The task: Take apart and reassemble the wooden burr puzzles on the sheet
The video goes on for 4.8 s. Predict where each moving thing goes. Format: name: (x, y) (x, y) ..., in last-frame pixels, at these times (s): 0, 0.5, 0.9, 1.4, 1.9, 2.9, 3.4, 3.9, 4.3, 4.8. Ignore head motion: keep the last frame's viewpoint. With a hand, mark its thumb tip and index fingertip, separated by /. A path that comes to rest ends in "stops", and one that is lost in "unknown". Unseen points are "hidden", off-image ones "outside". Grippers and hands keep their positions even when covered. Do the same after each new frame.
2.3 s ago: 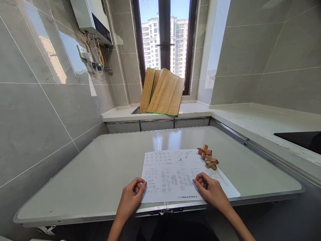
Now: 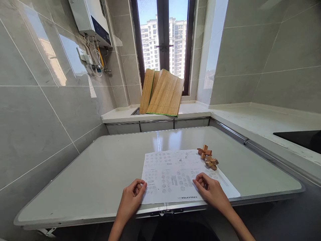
reddish wooden cross puzzle: (204, 152) (204, 152) (203, 154) (178, 165) (169, 194) (170, 189) (170, 188) (169, 189) (171, 189) (172, 184)
left hand: (147, 184)/(146, 188) (147, 184)/(147, 189) (147, 185)/(146, 190) (148, 185)/(148, 190) (181, 216)/(168, 174) (179, 207)/(169, 172) (179, 206)/(171, 175) (179, 208)/(170, 175) (178, 207)/(171, 177) (179, 200)/(175, 169)
right hand: (193, 180)/(197, 184) (194, 178)/(197, 182) (208, 151)/(213, 153) (185, 161)/(184, 164) (179, 192)/(177, 193) (178, 187)/(177, 190) (179, 187)/(179, 190) (178, 189)/(179, 192) (180, 188)/(180, 191) (179, 177)/(184, 186)

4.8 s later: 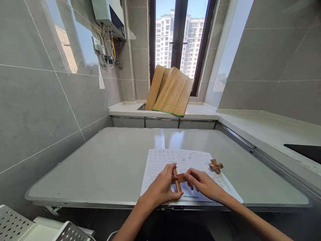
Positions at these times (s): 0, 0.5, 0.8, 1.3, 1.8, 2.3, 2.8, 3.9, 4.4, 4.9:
reddish wooden cross puzzle: (178, 179) (179, 178) (180, 176) (179, 173) (184, 167) (184, 169) (184, 169) (186, 170) (186, 169) (184, 172)
left hand: (182, 196)/(180, 166) (188, 200)/(181, 166) (189, 198)/(181, 164) (182, 180)/(182, 174) (164, 165)/(163, 161) (163, 161)/(162, 163) (177, 162)/(179, 167) (176, 164)/(177, 169) (174, 164)/(174, 168) (173, 166)/(172, 171)
right hand: (185, 174)/(188, 183) (184, 174)/(186, 188) (185, 172)/(187, 191) (183, 168)/(185, 181) (191, 167)/(188, 179) (190, 169)/(187, 182) (191, 170)/(187, 183) (192, 169)/(188, 167) (192, 168)/(187, 165) (190, 171)/(186, 171)

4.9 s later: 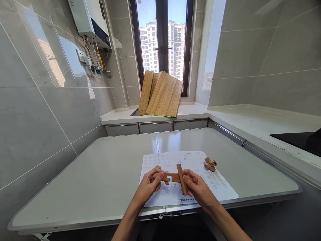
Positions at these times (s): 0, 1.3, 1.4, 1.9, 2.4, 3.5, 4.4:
reddish wooden cross puzzle: (176, 178) (168, 184) (168, 184) (170, 184) (173, 180) (153, 162) (153, 162)
flat notched wooden puzzle piece: (153, 171) (153, 171) (153, 171) (153, 171) (153, 172) (148, 158) (148, 158)
left hand: (165, 172)/(165, 177) (160, 179)/(160, 184) (161, 180)/(160, 186) (162, 180)/(162, 177) (175, 186)/(170, 169) (173, 177)/(175, 172) (175, 185)/(178, 184)
right hand: (183, 176)/(179, 176) (173, 186)/(169, 188) (172, 186)/(168, 187) (179, 180)/(177, 182) (185, 176)/(183, 179) (188, 173)/(187, 172) (201, 167)/(207, 161)

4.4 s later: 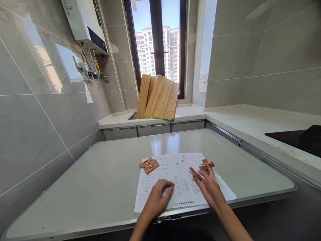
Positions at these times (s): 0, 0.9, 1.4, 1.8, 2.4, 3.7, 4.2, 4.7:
light wooden burr puzzle: (208, 164) (189, 165) (178, 182) (176, 188) (175, 189) (175, 195) (175, 195) (173, 191)
left hand: (173, 188)/(176, 188) (173, 188)/(176, 187) (176, 193)/(173, 178) (181, 202)/(176, 181) (179, 202)/(175, 180) (177, 204)/(178, 185) (180, 204)/(176, 185) (180, 197)/(173, 182)
right hand: (198, 169)/(205, 163) (192, 171)/(190, 169) (184, 181)/(184, 186) (184, 185)/(182, 188) (182, 189)/(176, 187) (181, 196)/(180, 193) (181, 198)/(181, 195) (179, 197)/(179, 192)

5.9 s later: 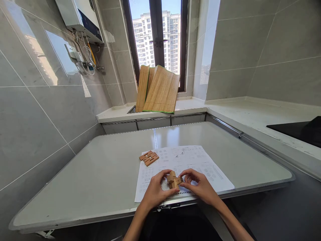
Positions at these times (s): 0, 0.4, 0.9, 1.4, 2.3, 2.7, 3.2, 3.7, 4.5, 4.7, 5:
light wooden burr puzzle: (174, 180) (174, 179) (174, 180) (174, 179) (174, 180) (172, 181) (171, 178) (170, 176) (169, 175) (162, 171) (151, 168)
left hand: (179, 191)/(173, 172) (178, 191)/(173, 170) (179, 192)/(173, 171) (179, 191)/(172, 172) (178, 188)/(172, 168) (180, 191)/(172, 168) (170, 176)/(163, 163) (164, 171)/(165, 170) (171, 178)/(170, 171) (163, 173)/(161, 168) (151, 171)/(148, 164)
right hand: (181, 183)/(181, 177) (181, 183)/(179, 178) (180, 184)/(180, 180) (180, 184)/(181, 181) (181, 181)/(180, 179) (179, 186)/(179, 178) (177, 186)/(178, 174) (178, 182)/(177, 178) (181, 177)/(179, 175) stops

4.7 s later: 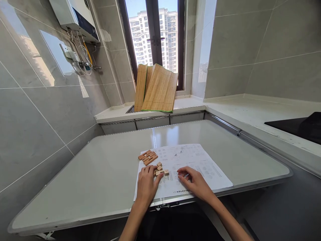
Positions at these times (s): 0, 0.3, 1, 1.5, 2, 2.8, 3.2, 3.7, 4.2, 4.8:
light wooden burr puzzle: (160, 171) (149, 168) stops
left hand: (161, 173)/(159, 168) (149, 170)/(147, 164) (141, 176)/(141, 177) (141, 176)/(142, 178) (142, 177)/(142, 177) (142, 177)/(142, 177) (142, 177)/(142, 178) (142, 177)/(142, 178) (142, 177)/(142, 178) (141, 171)/(140, 172)

